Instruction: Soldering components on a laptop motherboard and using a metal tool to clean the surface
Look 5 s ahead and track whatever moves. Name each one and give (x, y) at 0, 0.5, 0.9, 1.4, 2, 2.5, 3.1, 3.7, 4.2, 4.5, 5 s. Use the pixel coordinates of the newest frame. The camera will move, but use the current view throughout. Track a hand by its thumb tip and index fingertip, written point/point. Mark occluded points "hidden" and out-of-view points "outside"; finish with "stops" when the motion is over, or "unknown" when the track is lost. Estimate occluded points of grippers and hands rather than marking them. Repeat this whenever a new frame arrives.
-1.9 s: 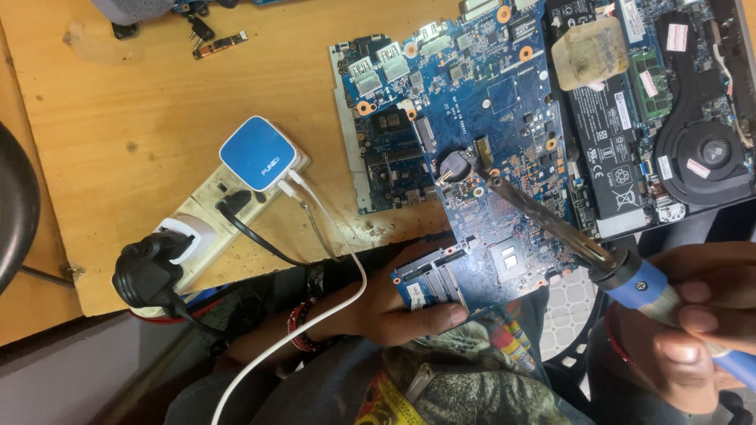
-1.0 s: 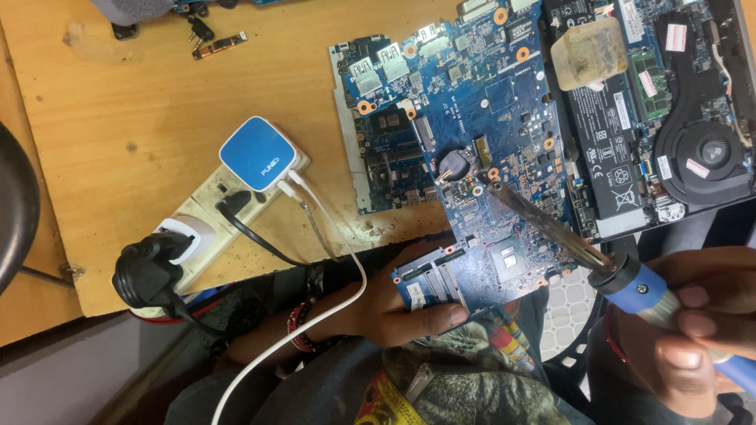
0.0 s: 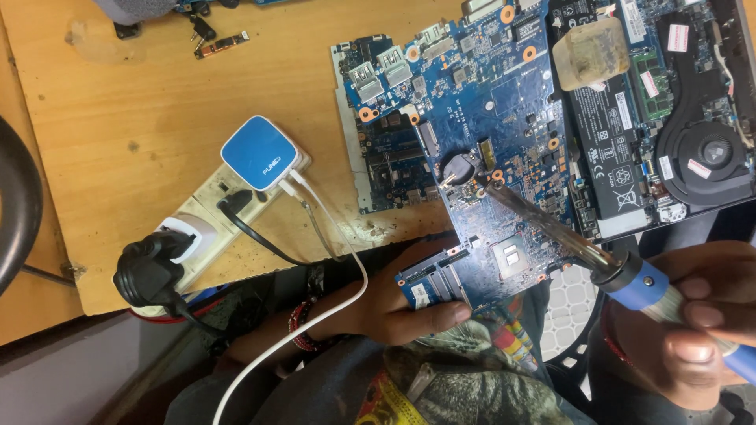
blue-handled soldering iron: (630, 277) (629, 280) (630, 278) (641, 266) (636, 266) (638, 271) (629, 266) (624, 267) (632, 266) stops
left hand: (460, 309)/(481, 253) (454, 312)/(461, 238) (464, 308)/(484, 246) (459, 312)/(464, 240) (459, 310)/(472, 237) (459, 310)/(483, 248) (455, 310)/(471, 240) (454, 309)/(471, 241) (454, 305)/(467, 244) (455, 305)/(470, 248) (454, 292)/(470, 231)
right hand: (713, 355)/(692, 332) (715, 361)/(689, 335) (722, 356)/(686, 329) (729, 324)/(714, 317) (721, 329)/(701, 327) (727, 335)/(711, 325) (713, 330)/(698, 320) (708, 343)/(684, 335) (717, 330)/(700, 335) (722, 339)/(694, 325) (713, 346)/(689, 325)

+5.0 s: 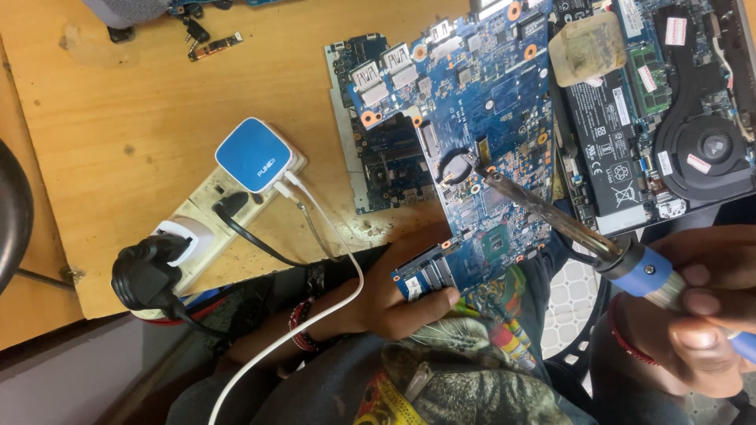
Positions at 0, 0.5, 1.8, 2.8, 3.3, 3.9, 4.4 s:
left hand: (453, 291)/(468, 229) (454, 289)/(470, 251) (456, 289)/(472, 257) (456, 291)/(466, 266) (456, 292)/(464, 267) (458, 293)/(464, 272) (456, 292)/(475, 257)
right hand: (716, 341)/(692, 321) (716, 341)/(691, 320) (720, 336)/(694, 315) (710, 323)/(689, 320) (710, 311)/(703, 324) (715, 319)/(695, 321) (716, 295)/(714, 302)

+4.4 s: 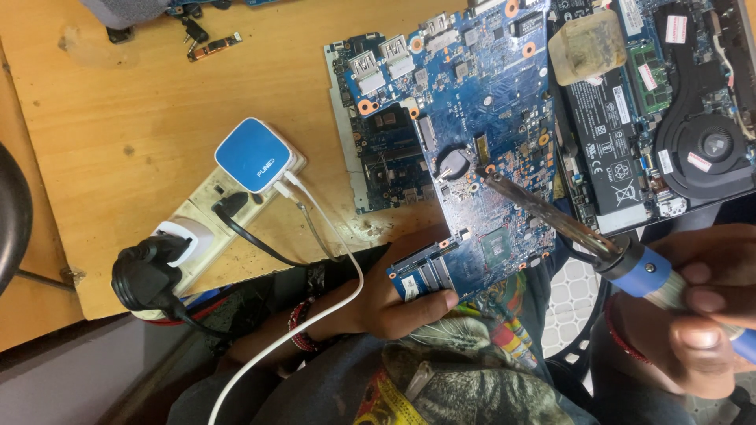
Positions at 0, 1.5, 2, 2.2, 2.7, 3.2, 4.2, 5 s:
blue laptop motherboard: (489, 149) (471, 152) (489, 156) (491, 155) (469, 132) (427, 128) (423, 128) (452, 136)
blue-handled soldering iron: (632, 266) (705, 212) outside outside outside (733, 120) (664, 97) outside
left hand: (456, 291)/(475, 257) (463, 275)/(456, 274) (478, 248)/(461, 261) (482, 255)/(466, 270) (477, 251)/(466, 253) (465, 250)/(467, 197) (460, 242)/(463, 192) (479, 250)/(494, 216)
right hand: (716, 294)/(714, 300) (741, 272)/(753, 262) outside outside outside (740, 156)/outside (704, 117)/(720, 112) outside

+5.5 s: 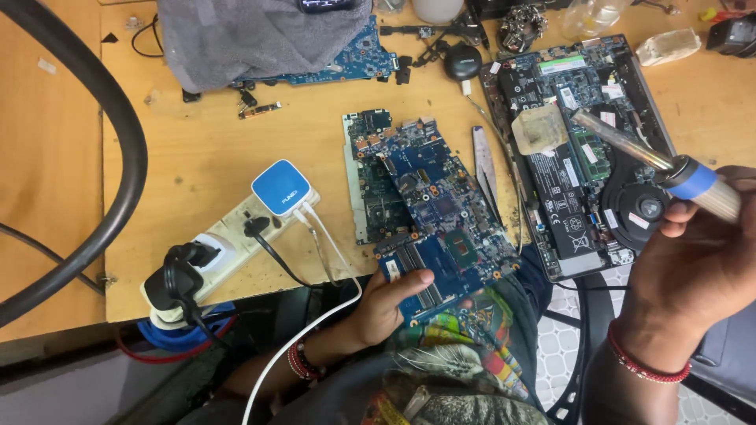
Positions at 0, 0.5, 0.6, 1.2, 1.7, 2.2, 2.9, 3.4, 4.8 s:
blue laptop motherboard: (435, 213) (416, 201) (420, 203) (416, 205) (409, 192) stops
blue-handled soldering iron: (688, 177) (664, 172) (665, 172) (662, 175) (628, 176) (632, 176) (632, 178) (638, 176) (642, 175)
flat metal file: (484, 172) (484, 172) (484, 172) (484, 172) (484, 172) (484, 172) (485, 180) (480, 188) (484, 192)
black tweezers: (493, 203) (493, 203) (493, 203) (493, 203) (493, 203) (493, 203) (514, 211) (510, 218) (510, 218)
left hand: (423, 291)/(431, 270) (438, 292)/(443, 239) (445, 313)/(453, 244) (421, 301)/(436, 296) (475, 352)/(497, 326) (499, 281)/(509, 234) (483, 258)/(508, 227) (467, 253)/(498, 229) (476, 247)/(496, 230)
right hand: (746, 194)/(727, 198) (735, 196)/(711, 192) (738, 194)/(709, 192) (736, 194)/(717, 196) (692, 190)/(692, 189) (694, 194)/(692, 195) (695, 195)/(693, 195) (699, 195)/(695, 196) (704, 201)/(690, 200)

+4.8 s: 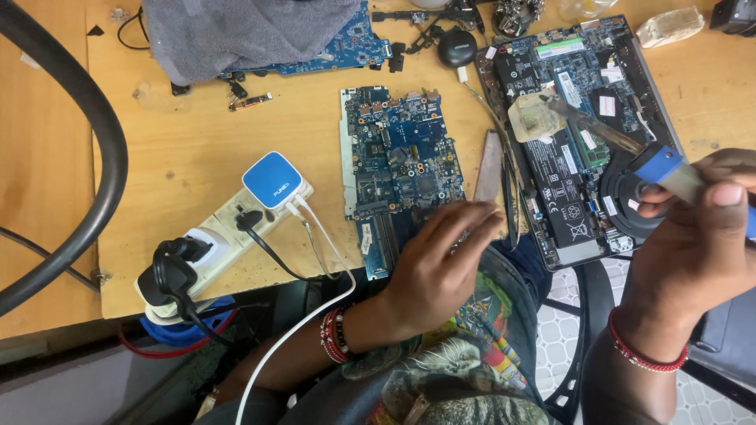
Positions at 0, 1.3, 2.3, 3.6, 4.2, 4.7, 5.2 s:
blue-handled soldering iron: (653, 162) (741, 173) (737, 164) (669, 188) (660, 186) (620, 183) (614, 197)
flat metal file: (488, 179) (537, 359) (502, 187) (481, 170) (489, 177) (467, 170) (462, 173)
left hand: (479, 236)/(500, 218) (505, 316)/(504, 306) (457, 261)/(466, 200) (446, 241)/(469, 203) (447, 242)/(477, 209) (436, 230)/(462, 209) (430, 222)/(452, 219)
right hand: (718, 188)/(704, 187) outside outside (724, 213)/(721, 195) (711, 212)/(710, 195) (645, 224)/(671, 199) (630, 224)/(655, 208)

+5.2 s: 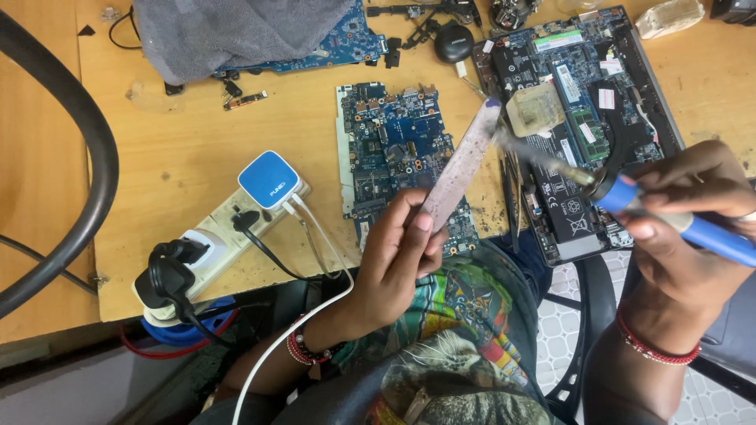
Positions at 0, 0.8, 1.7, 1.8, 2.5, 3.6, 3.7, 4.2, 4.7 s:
blue-handled soldering iron: (614, 192) (612, 201) (613, 212) (625, 199) (615, 208) (697, 200) (703, 199) (647, 200) (632, 193)
left hand: (427, 221)/(450, 217) (431, 223)/(450, 223) (437, 227)/(451, 224) (435, 225)/(451, 224) (436, 226)/(451, 226) (436, 222)/(444, 193) (435, 220)/(448, 208) (432, 226)/(452, 211) (426, 225)/(441, 210)
right hand: (631, 220)/(656, 203) (626, 241)/(651, 225) (642, 239)/(659, 221) (648, 231)/(667, 214) (657, 224)/(669, 211) unknown

